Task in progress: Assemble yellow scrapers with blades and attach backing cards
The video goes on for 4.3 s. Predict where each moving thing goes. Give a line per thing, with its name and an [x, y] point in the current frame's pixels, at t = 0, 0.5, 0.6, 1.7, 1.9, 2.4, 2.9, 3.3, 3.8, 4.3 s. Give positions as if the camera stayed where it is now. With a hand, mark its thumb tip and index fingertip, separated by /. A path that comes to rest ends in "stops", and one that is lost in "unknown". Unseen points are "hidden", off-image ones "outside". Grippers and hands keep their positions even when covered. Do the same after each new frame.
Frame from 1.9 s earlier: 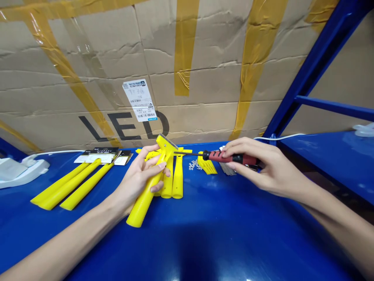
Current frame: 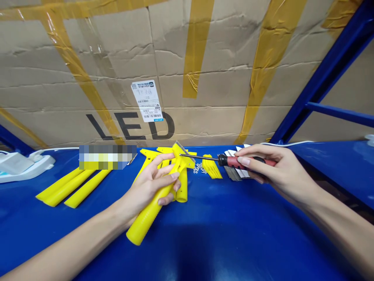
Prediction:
yellow scraper with blade: [159, 193] [160, 191] [159, 189] [160, 188] [159, 186] [161, 189] [158, 184] stops
red and black screwdriver: [231, 161] [230, 158] [228, 158] [229, 156] [226, 153] [228, 156] [222, 154] [223, 152] [228, 153] [226, 155]
left hand: [183, 172]/[177, 159] [182, 169]/[175, 153] [181, 168]/[174, 153] [180, 169]/[174, 155] [179, 169]/[173, 154] [180, 170]/[174, 154] [178, 167]/[172, 150] [179, 168]/[173, 152] [180, 168]/[174, 152] [179, 168]/[172, 148]
right hand: [237, 160]/[234, 157] [249, 143]/[247, 152] [247, 145]/[243, 152] [252, 141]/[252, 148] [249, 149]/[249, 142] [252, 143]/[248, 144] [243, 157]/[241, 131] [246, 153]/[243, 129] [252, 147]/[245, 139] [249, 147]/[240, 141]

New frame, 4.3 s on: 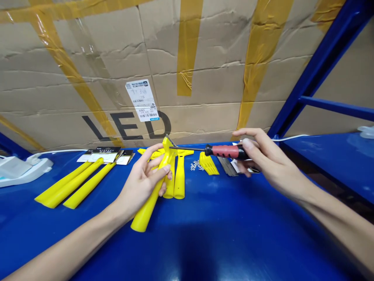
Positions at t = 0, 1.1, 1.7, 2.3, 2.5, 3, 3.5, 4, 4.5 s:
yellow scraper with blade: [155, 183] [159, 188] [159, 187] [156, 185] [157, 186] [160, 192] [161, 193] [162, 189] [155, 179]
red and black screwdriver: [220, 151] [222, 152] [223, 155] [219, 153] [220, 152] [223, 153] [223, 157] [225, 157] [242, 163]
left hand: [175, 165]/[168, 146] [179, 168]/[170, 149] [181, 168]/[172, 152] [178, 167]/[171, 152] [177, 167]/[171, 153] [186, 173]/[174, 156] [183, 173]/[174, 157] [186, 170]/[175, 153] [171, 155]/[165, 143]
right hand: [241, 142]/[233, 137] [245, 140]/[241, 140] [235, 148]/[229, 151] [236, 154]/[238, 140] [240, 140]/[244, 147] [242, 141]/[237, 146] [232, 161]/[225, 153] [232, 149]/[229, 163] [232, 166]/[225, 157]

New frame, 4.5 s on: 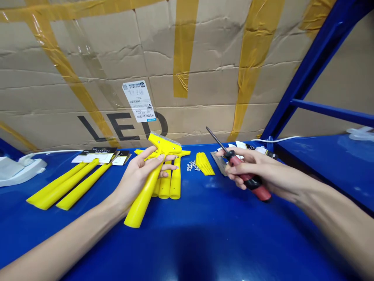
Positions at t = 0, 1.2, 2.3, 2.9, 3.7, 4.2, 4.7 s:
yellow scraper with blade: [150, 180] [190, 180] [197, 167] [164, 156] [167, 155] [166, 153] [174, 157]
red and black screwdriver: [236, 163] [226, 188] stops
black and white backing card: hidden [254, 152] [260, 143] [213, 164] [220, 157] [209, 163] [207, 170]
left hand: [166, 155]/[161, 144] [198, 154]/[197, 158] [194, 152]/[195, 151] [157, 155]/[160, 149] [154, 154]/[158, 147] [158, 152]/[162, 143] [174, 154]/[179, 148]
right hand: [226, 166]/[219, 158] [234, 151]/[233, 152] [271, 146]/[257, 138] [214, 164]/[219, 157] [219, 151]/[230, 171] [208, 163]/[219, 174] [205, 173]/[203, 158]

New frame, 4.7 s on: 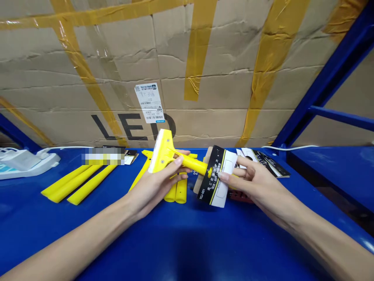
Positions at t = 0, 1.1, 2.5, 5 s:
yellow scraper with blade: [182, 160] [107, 164] [74, 181] [91, 175]
black and white backing card: [217, 176] [143, 120] [99, 154] [113, 150]
left hand: [184, 157]/[188, 151] [128, 145]/[137, 157] [89, 167]/[87, 163] unknown
right hand: [215, 179]/[212, 163] [143, 121]/[147, 114] [112, 146]/[116, 147] [219, 176]/[217, 180]

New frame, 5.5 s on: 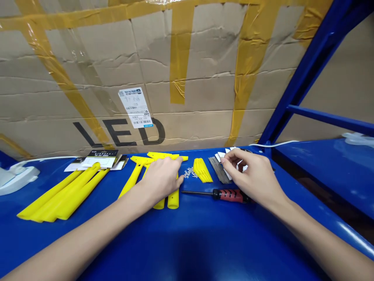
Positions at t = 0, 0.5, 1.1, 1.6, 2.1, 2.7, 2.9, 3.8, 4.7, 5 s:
yellow scraper handle: [175, 180] [175, 177] [173, 174] [175, 161] [174, 177] [177, 177] [177, 178] [173, 171] stops
metal scraper blade: [219, 169] [219, 169] [220, 170] [214, 161] [205, 175] [199, 176] [199, 177] [195, 170] stops
left hand: [183, 174]/[180, 167] [180, 171]/[178, 164] [179, 166]/[175, 160] [171, 168]/[178, 155] [173, 183]/[177, 177] [172, 181]/[179, 174] [173, 181]/[180, 174] [172, 177]/[176, 169] stops
right hand: [222, 160]/[225, 168] [226, 165]/[222, 165] [221, 166]/[218, 162] [210, 155]/[211, 158] [202, 168]/[204, 164] [195, 172]/[201, 154] [197, 174]/[201, 153] [223, 148]/[224, 144] [214, 171]/[207, 163] [214, 170]/[212, 173]

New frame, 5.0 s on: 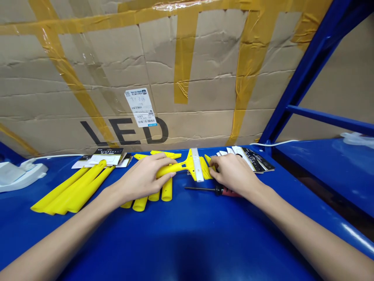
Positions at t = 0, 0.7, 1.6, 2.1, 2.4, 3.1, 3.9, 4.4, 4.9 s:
yellow scraper handle: [175, 167] [176, 170] [179, 173] [179, 172] [179, 175] [178, 173] [157, 159] [158, 161] [160, 165]
metal scraper blade: [198, 165] [198, 168] [206, 173] [205, 171] [205, 176] [204, 176] [179, 160] [179, 164] [183, 167]
small yellow clamp plate: [210, 162] [217, 152] [201, 171] [199, 170] [199, 175] [198, 174] [174, 160] [174, 163] [177, 167]
left hand: [175, 172]/[177, 164] [176, 174]/[179, 167] [176, 176]/[182, 169] [175, 177]/[182, 169] [174, 178]/[187, 168] [159, 179]/[191, 175] [150, 164]/[170, 159] [150, 166]/[169, 161] [155, 169]/[173, 166]
right hand: [214, 167]/[213, 170] [210, 157]/[220, 159] [198, 182]/[204, 151] [197, 173]/[207, 153] [196, 179]/[203, 149] [197, 171]/[200, 147] [201, 171]/[195, 173] [194, 173]/[190, 176] [194, 174]/[191, 177]

